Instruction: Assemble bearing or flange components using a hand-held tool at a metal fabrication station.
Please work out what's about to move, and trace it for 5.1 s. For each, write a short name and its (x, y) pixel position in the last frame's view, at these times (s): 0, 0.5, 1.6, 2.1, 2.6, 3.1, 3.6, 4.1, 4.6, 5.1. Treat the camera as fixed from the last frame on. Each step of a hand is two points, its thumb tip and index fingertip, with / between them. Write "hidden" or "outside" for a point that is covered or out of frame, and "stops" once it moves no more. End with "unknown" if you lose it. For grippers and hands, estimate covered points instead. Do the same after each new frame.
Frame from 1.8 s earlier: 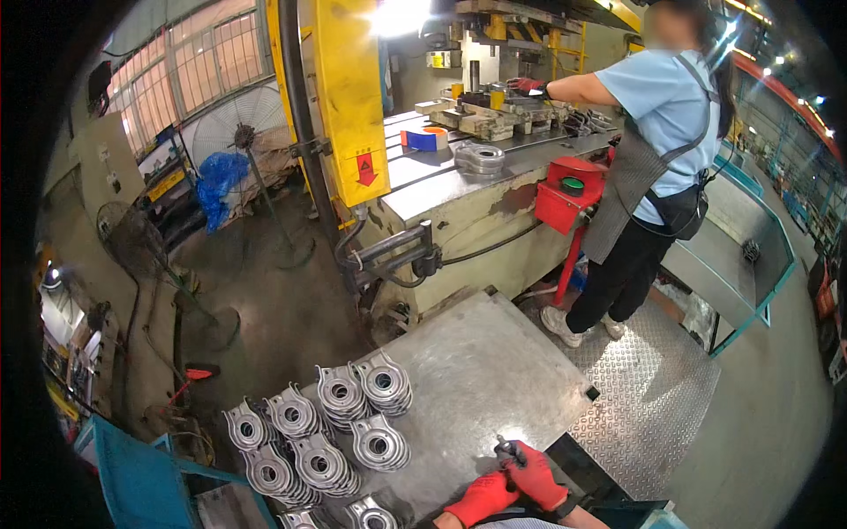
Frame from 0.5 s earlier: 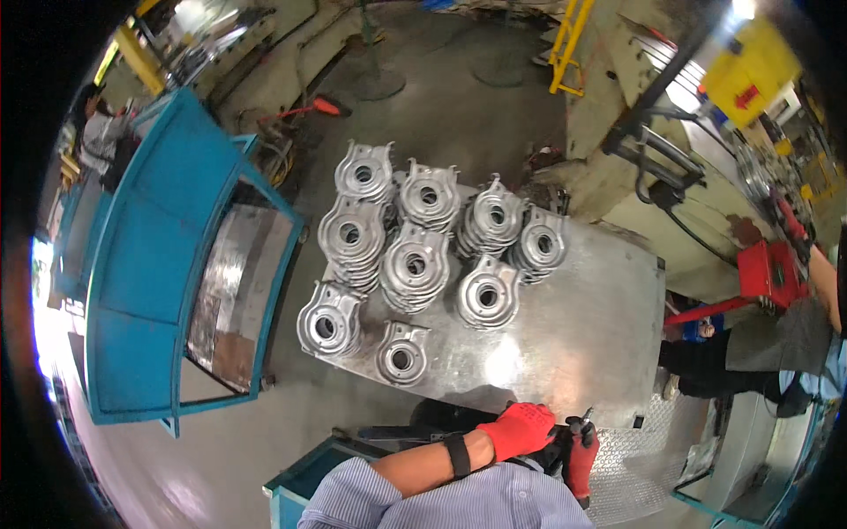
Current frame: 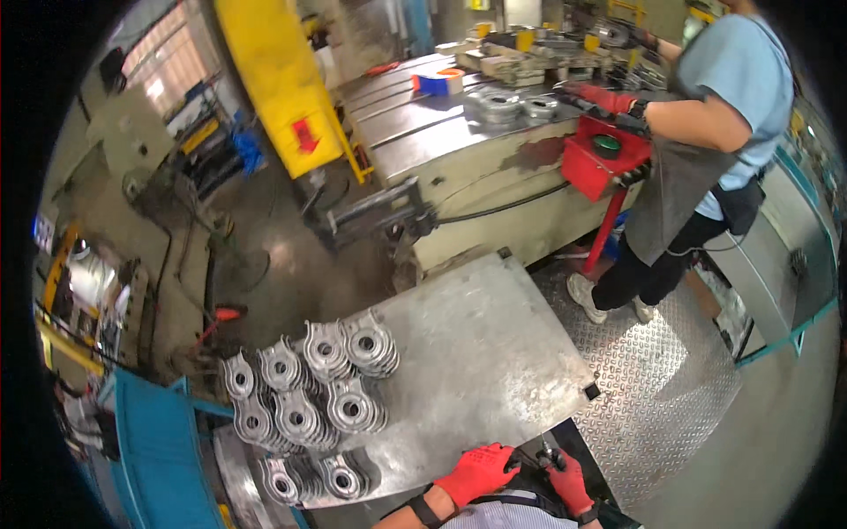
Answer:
hand-held pneumatic deburring tool: (552, 456) (577, 469) (587, 472) (586, 478) (584, 483) (567, 485) (509, 481) (498, 473) stops
stamped steel flange bracket: (495, 99) (495, 99) (468, 137) (495, 373) (511, 400) (491, 406) (470, 438) stops
stamped steel flange bracket: (495, 110) (495, 110) (473, 144) (501, 379) (513, 405) stops
left hand: (520, 469)/(514, 449) (519, 177)/(501, 159) (477, 164)/(475, 120) (480, 374)/(487, 370) (504, 407)/(491, 400) (480, 411)/(474, 407) (471, 446)/(457, 438) stops
right hand: (548, 468)/(558, 455) (573, 477)/(584, 468) (581, 480)/(586, 479) (583, 485)/(585, 480) (583, 490)/(583, 481) (565, 493)/(567, 480) (510, 494)/(519, 478) (502, 487)/(508, 471) stops

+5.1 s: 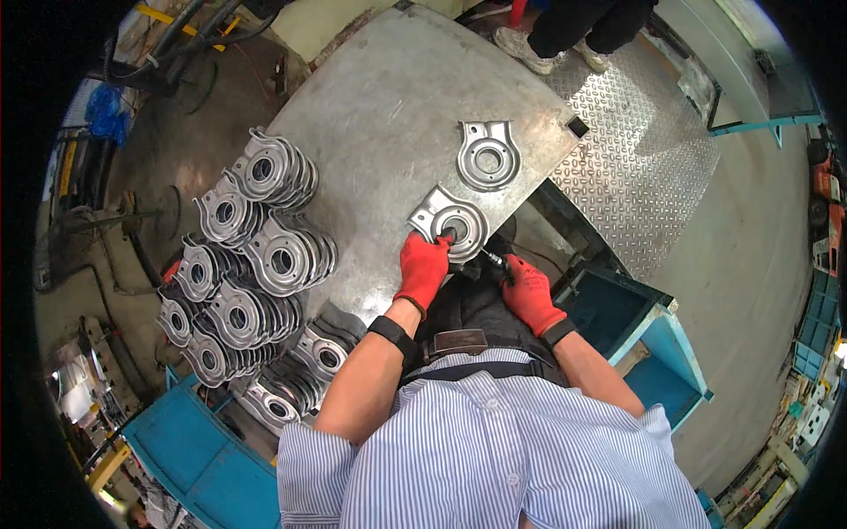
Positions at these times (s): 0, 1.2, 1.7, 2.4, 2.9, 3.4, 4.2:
hand-held pneumatic deburring tool: (499, 263) (527, 261) (507, 258) (522, 259) (550, 263) (518, 261) (508, 257)
stamped steel flange bracket: (451, 227) (426, 274) (335, 358) (317, 357) stops
stamped steel flange bracket: (487, 159) (487, 159) (487, 159) (487, 159) (490, 158) (462, 213) (465, 212)
left hand: (452, 238)/(438, 236) (417, 277)/(395, 274) (326, 375)/(308, 369) (365, 331)/(338, 306) (490, 167)/(456, 154) (459, 223)/(448, 219) (465, 223)/(447, 222)
right hand: (507, 282)/(509, 260) (524, 272)/(524, 252) (507, 269)/(505, 251) (523, 272)/(527, 251) (550, 275)/(553, 256) (523, 275)/(525, 253) (514, 269)/(517, 249)

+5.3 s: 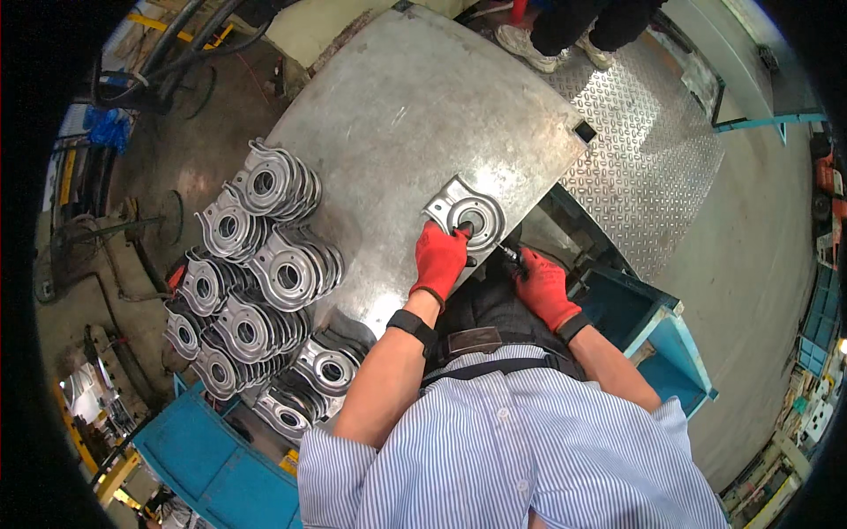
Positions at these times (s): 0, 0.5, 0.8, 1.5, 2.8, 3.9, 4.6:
hand-held pneumatic deburring tool: (513, 259) (512, 259) (509, 261) (544, 254) (519, 268) (582, 221) (611, 247)
stamped steel flange bracket: (470, 218) (469, 219) (467, 219) (452, 238) (286, 416) stops
left hand: (467, 232)/(451, 228) (466, 232)/(450, 229) (466, 232)/(448, 229) (448, 245)/(440, 242) (336, 388)/(309, 376) unknown
right hand: (519, 276)/(525, 255) (513, 275)/(521, 257) (515, 277)/(521, 258) (541, 266)/(550, 246) (519, 279)/(525, 261) (586, 238)/(589, 229) (606, 258)/(607, 257)

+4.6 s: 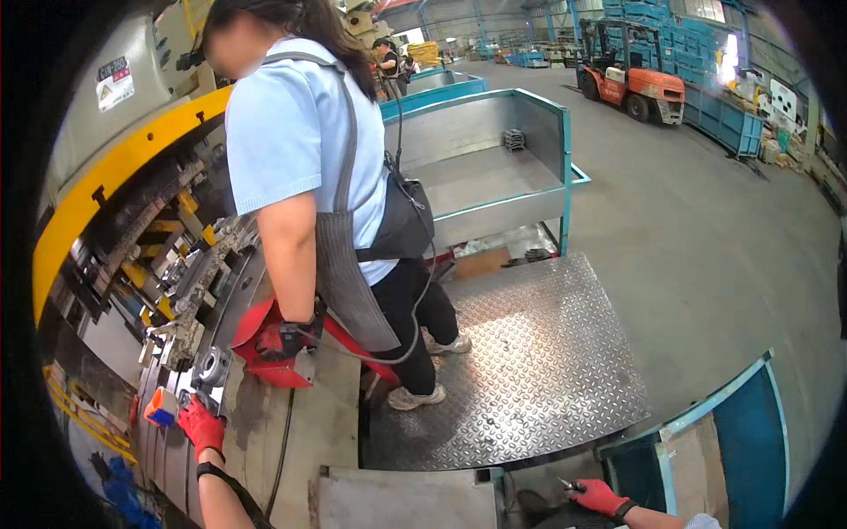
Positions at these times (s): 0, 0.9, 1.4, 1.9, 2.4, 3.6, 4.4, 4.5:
hand-held pneumatic deburring tool: (573, 487) (563, 479) (562, 488) (562, 520) outside outside stops
stamped steel flange bracket: (199, 401) outside outside outside outside outside stops
stamped steel flange bracket: (204, 406) outside outside outside stops
left hand: (229, 423)/(195, 392) outside outside outside outside outside stops
right hand: (575, 499)/(578, 492) (562, 486)/(562, 479) (559, 497)/(555, 487) (567, 527)/(560, 517) outside outside stops

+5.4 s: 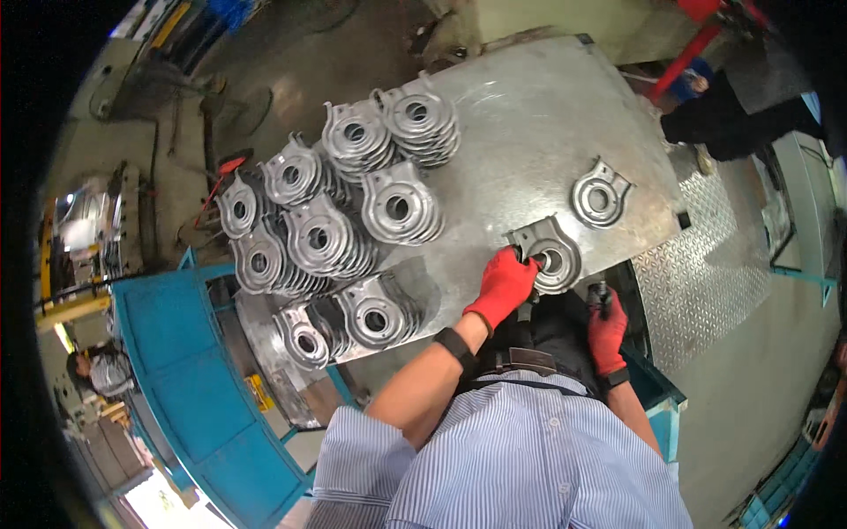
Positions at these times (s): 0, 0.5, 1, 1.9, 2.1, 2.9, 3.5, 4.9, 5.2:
hand-held pneumatic deburring tool: (602, 299) (590, 297) (598, 300) (613, 307) (612, 311) (591, 298) (586, 297) (593, 295) (583, 295)
stamped steel flange bracket: (548, 259) (386, 320) (389, 316) (376, 311) stops
stamped steel flange bracket: (600, 197) (600, 197) (600, 197) (600, 197) (600, 197) (566, 240) stops
left hand: (534, 260)/(522, 258) (370, 327)/(350, 312) (374, 330)/(351, 313) (524, 260)/(507, 230) (592, 220)/(567, 186) (561, 251)/(549, 244) (560, 252)/(543, 243) stops
right hand: (594, 305)/(603, 289) (582, 300)/(588, 288) (593, 304)/(598, 290) (609, 315)/(619, 299) (608, 320)/(619, 305) (590, 314)/(600, 295) (585, 308)/(595, 293) (589, 309)/(601, 294) (581, 312)/(592, 299)

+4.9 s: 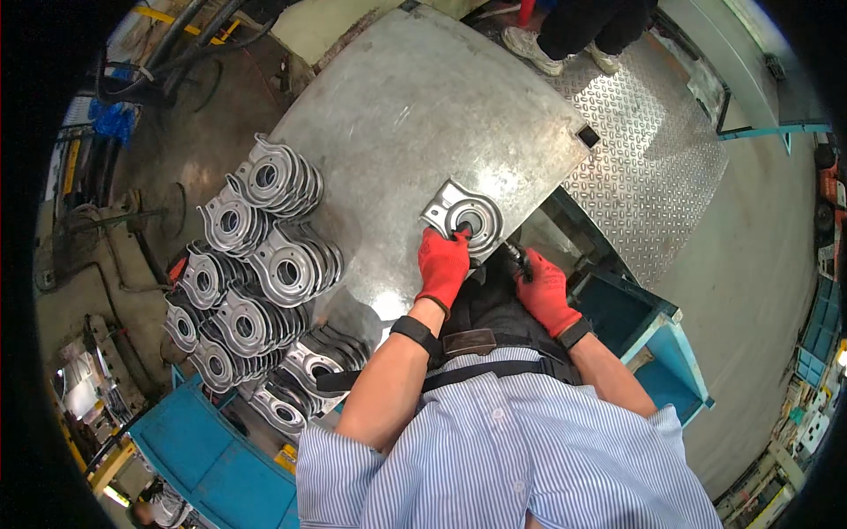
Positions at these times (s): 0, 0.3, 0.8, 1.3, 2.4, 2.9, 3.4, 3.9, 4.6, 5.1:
hand-held pneumatic deburring tool: (519, 259) (510, 262) (522, 262) (562, 251) (543, 251) (509, 269) (581, 252) (616, 266) (614, 246) (613, 237)
stamped steel flange bracket: (467, 221) (466, 222) (467, 220) (384, 323) (274, 417) (274, 417) hidden hidden hidden hidden
small stack of steel flange brackets: hidden hidden hidden hidden hidden hidden hidden hidden outside (490, 134)
left hand: (468, 232)/(448, 232) (467, 233)/(446, 235) (473, 231)/(454, 226) (374, 343)/(355, 320) (277, 420)/(258, 414) (406, 385)/(380, 341) outside unknown
right hand: (521, 274)/(526, 254) (515, 279)/(522, 262) (525, 268)/(533, 251) (555, 258)/(559, 241) (539, 265)/(545, 245) (507, 284)/(515, 270) (578, 265)/(586, 250) (611, 276)/(617, 269) (610, 257)/(613, 247) (613, 248)/(613, 238)

